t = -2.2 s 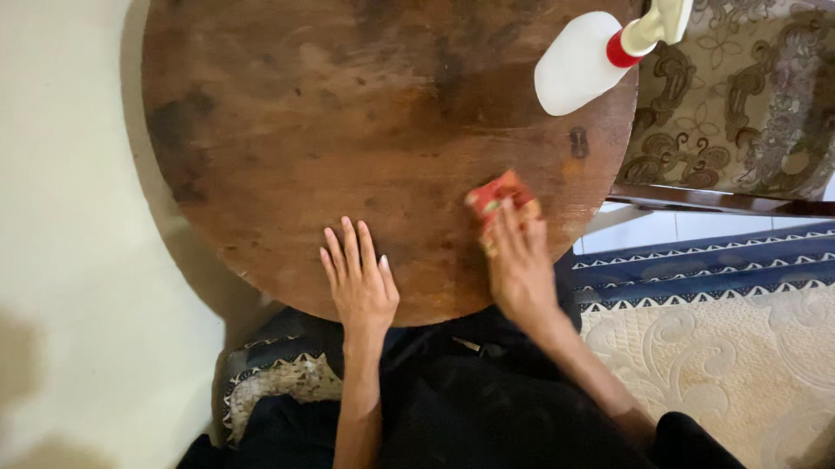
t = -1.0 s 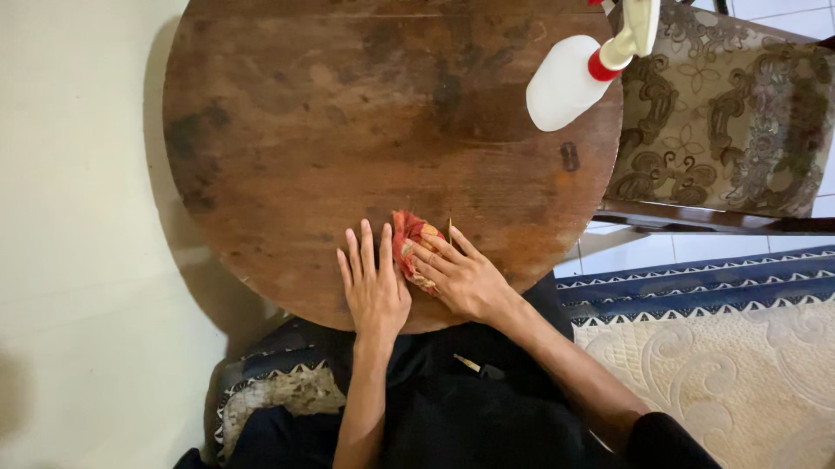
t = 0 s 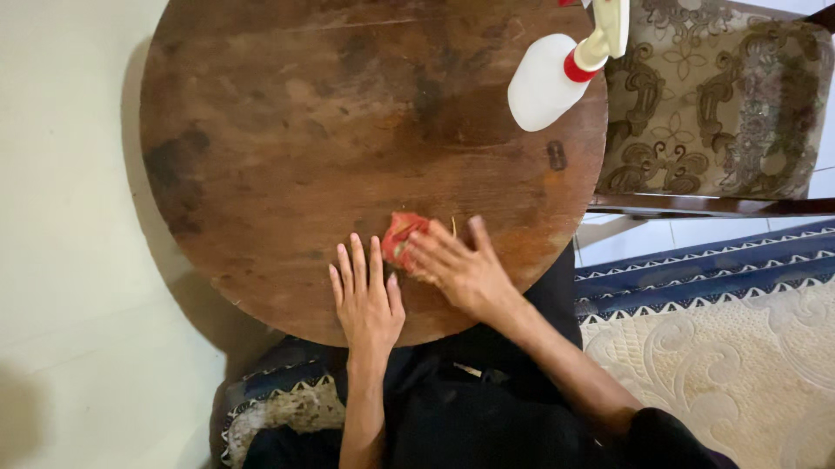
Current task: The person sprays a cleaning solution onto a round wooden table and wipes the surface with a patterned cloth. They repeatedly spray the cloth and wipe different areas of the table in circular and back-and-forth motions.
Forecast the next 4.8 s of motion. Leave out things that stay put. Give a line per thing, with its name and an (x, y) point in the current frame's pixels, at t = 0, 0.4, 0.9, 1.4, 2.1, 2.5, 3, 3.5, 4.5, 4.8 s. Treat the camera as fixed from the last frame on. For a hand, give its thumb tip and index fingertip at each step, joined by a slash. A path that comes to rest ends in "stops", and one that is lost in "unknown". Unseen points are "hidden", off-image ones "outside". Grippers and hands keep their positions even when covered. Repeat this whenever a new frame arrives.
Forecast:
red patterned cloth: (411, 244) (498, 171) (424, 206) (470, 152) (467, 155) (424, 218) (441, 179) (465, 158) (457, 121) (400, 224)
left hand: (392, 276)/(373, 239) (412, 275)/(372, 234) (392, 258)/(366, 220) stops
right hand: (436, 277)/(414, 249) (480, 206)/(497, 164) (427, 251)/(423, 210) (475, 190)/(466, 160) (482, 189)/(469, 152) (452, 252)/(427, 220) (454, 228)/(441, 190) (474, 182)/(468, 146) (460, 150)/(458, 114) (417, 256)/(399, 229)

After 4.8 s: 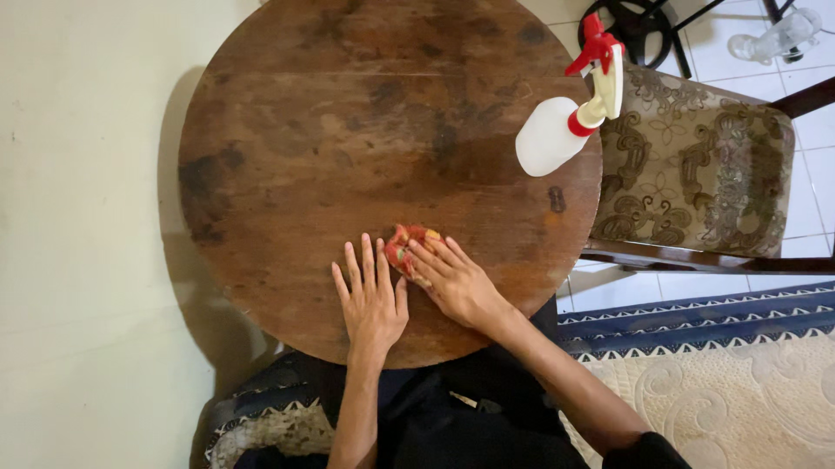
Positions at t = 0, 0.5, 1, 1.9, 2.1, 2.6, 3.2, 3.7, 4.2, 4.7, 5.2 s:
red patterned cloth: (412, 249) (463, 197) (423, 238) (414, 257) (445, 216) (420, 251) (431, 255) (424, 245) (427, 245) (417, 236) (385, 178)
white spray bottle with red trigger: (566, 128) (566, 128) (566, 128) (566, 128) (566, 128) (566, 128) (566, 128) (566, 128) (566, 128) (580, 122) (492, 272)
left hand: (404, 277)/(377, 242) (406, 278)/(379, 242) (408, 280)/(379, 241) (403, 286)/(380, 242) (408, 282)/(383, 241) (402, 282)/(380, 241) (419, 253)/(457, 226) (394, 244)/(419, 224) (388, 249)/(415, 225) (376, 238)/(400, 214) (332, 193)/(362, 154)
right hand: (426, 280)/(411, 253) (470, 227)/(461, 197) (429, 274)/(424, 235) (423, 293)/(411, 264) (460, 247)/(449, 217) (435, 278)/(424, 253) (472, 248)/(450, 233) (480, 230)/(477, 214) (577, 153)/(628, 129) (609, 86)/(603, 57) (494, 230)/(490, 182)

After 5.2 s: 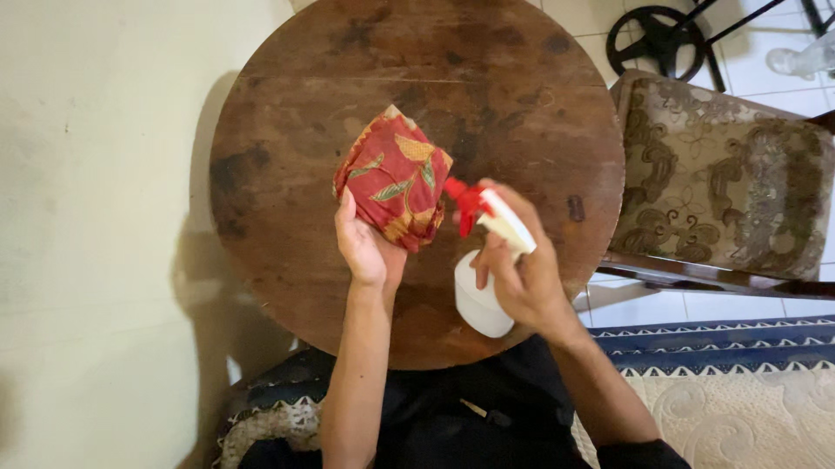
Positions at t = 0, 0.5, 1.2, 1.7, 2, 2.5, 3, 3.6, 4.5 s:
red patterned cloth: (394, 179) (394, 169) (415, 207) (452, 244) (457, 258) (500, 185) (450, 234) (599, 159) (460, 236)
white spray bottle with red trigger: (492, 271) (484, 280) (562, 104) (547, 81) stops
left hand: (342, 192)/(373, 156) (338, 187)/(368, 151) (364, 210)/(388, 179) (420, 233)/(443, 225) (438, 226)/(432, 208) (424, 238)/(406, 214) (414, 244)/(401, 215) (414, 240)/(407, 222) (424, 242)/(412, 226)
right hand: (497, 230)/(495, 184) (472, 274)/(470, 229) (588, 62)/(622, 19) (543, 180)/(517, 151) (481, 237)/(455, 237) (472, 215)/(480, 179) (446, 277)/(423, 245) (588, 168)/(587, 153) (449, 266)/(433, 232)

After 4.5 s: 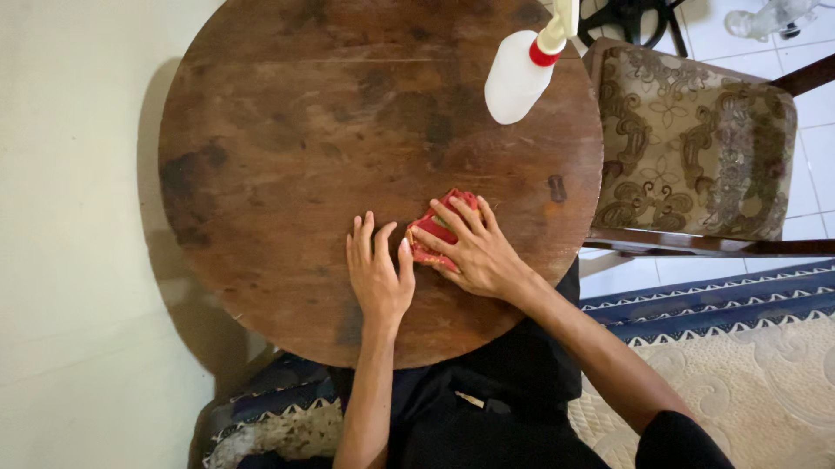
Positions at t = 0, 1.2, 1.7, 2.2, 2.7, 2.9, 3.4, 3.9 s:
red patterned cloth: (442, 231) (436, 246) (514, 172) (477, 180) (469, 162) (444, 186) (499, 161) (522, 148)
left hand: (404, 240)/(391, 223) (403, 252)/(396, 225) (420, 258)/(412, 223) (419, 257)/(409, 223) (418, 257)/(409, 224) (418, 258)/(409, 224) (415, 260)/(408, 225) (410, 259)/(395, 224)
right hand: (433, 263)/(414, 228) (442, 272)/(427, 237) (501, 191)/(495, 166) (482, 201)/(464, 183) (460, 189)/(460, 152) (441, 213)/(431, 177) (492, 188)/(478, 160) (515, 169)/(509, 145)

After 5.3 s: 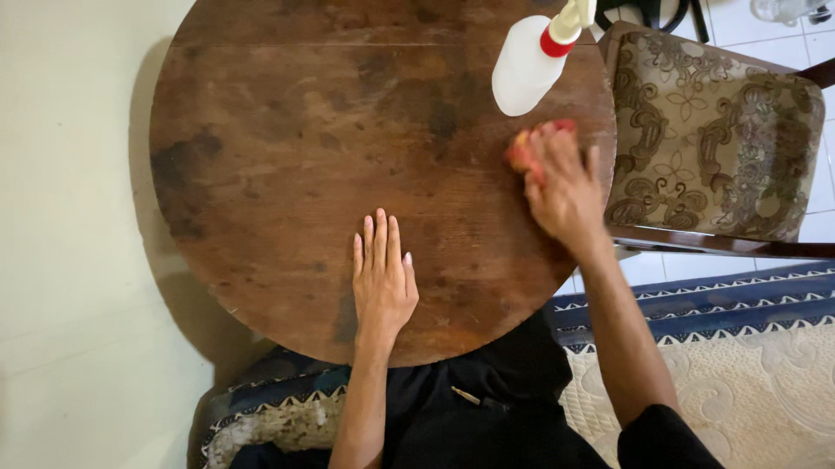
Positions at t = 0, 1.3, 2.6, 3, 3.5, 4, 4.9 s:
red patterned cloth: (541, 150) (511, 190) (540, 215) (587, 166) (537, 252) (586, 165) (558, 226)
left hand: (407, 254)/(389, 218) (410, 254)/(393, 217) (469, 253)/(453, 214) (467, 255)/(451, 217) (469, 257)/(454, 217) (470, 259)/(453, 220) (459, 279)/(457, 242)
right hand: (529, 176)/(527, 134) (507, 226)/(504, 179) (529, 245)/(535, 196) (565, 192)/(580, 144) (517, 285)/(528, 231) (564, 191)/(581, 144) (549, 258)/(547, 212)

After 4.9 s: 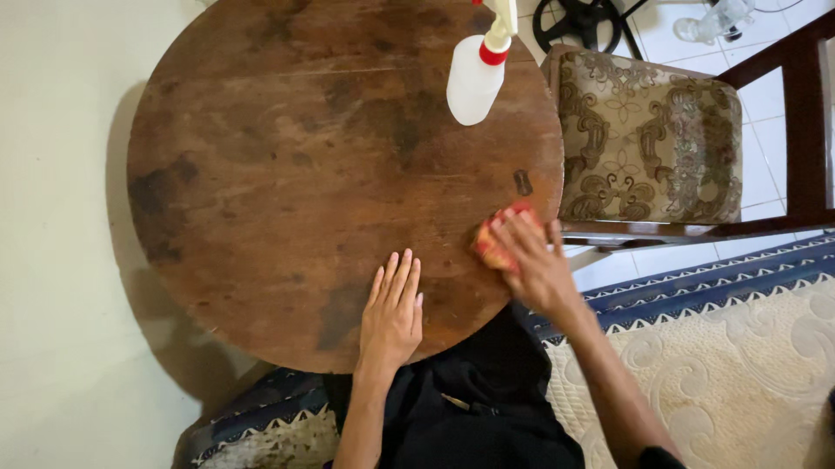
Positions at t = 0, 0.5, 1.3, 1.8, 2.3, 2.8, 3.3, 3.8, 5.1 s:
red patterned cloth: (508, 236) (511, 245) (525, 229) (471, 304) (525, 255) (494, 283) (520, 226) (498, 233) (464, 270)
right hand: (504, 267)/(495, 223) (510, 282)/(494, 235) (528, 252)/(511, 219) (476, 343)/(455, 299) (523, 272)/(511, 246) (490, 308)/(472, 284) (525, 251)/(503, 225) (484, 265)/(474, 227) (453, 302)/(442, 259)

